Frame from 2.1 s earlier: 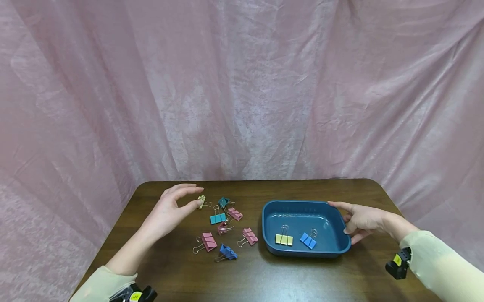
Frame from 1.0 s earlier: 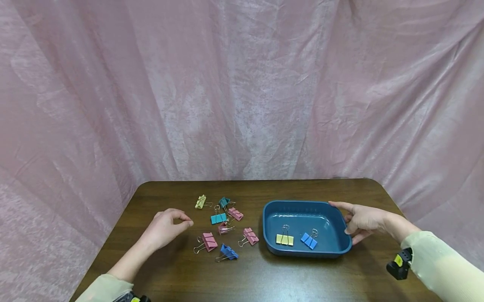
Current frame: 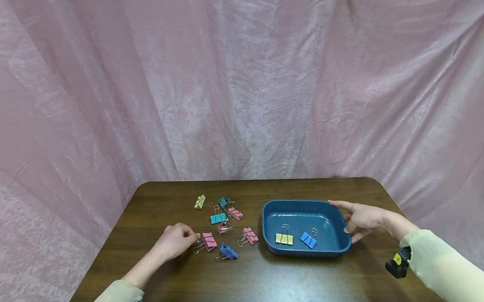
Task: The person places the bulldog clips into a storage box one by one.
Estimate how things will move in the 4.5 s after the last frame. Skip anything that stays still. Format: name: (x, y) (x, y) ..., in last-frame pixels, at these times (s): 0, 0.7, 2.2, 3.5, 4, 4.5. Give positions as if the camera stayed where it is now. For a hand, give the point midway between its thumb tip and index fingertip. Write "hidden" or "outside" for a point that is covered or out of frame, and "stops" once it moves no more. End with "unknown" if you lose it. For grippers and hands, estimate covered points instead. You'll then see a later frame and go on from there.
large pink bulldog clip: (209, 242) (209, 241) (207, 241) (204, 228) (204, 222) (204, 219)
left hand: (194, 238) (194, 238) (192, 237) (189, 224) (188, 218) (187, 216)

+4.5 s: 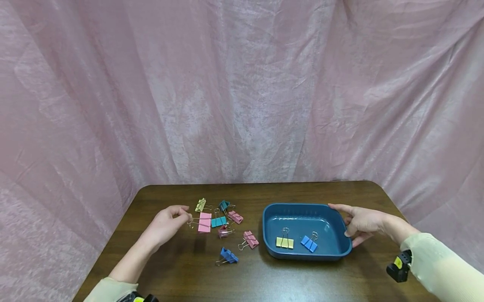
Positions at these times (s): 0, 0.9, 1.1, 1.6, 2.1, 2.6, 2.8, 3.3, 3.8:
large pink bulldog clip: (205, 222) (213, 217) (215, 217) (224, 216) (238, 214) (248, 211) (252, 210) (264, 210) hidden
left hand: (188, 219) (196, 213) (199, 212) (208, 210) (221, 207) (231, 205) (236, 203) (248, 203) unknown

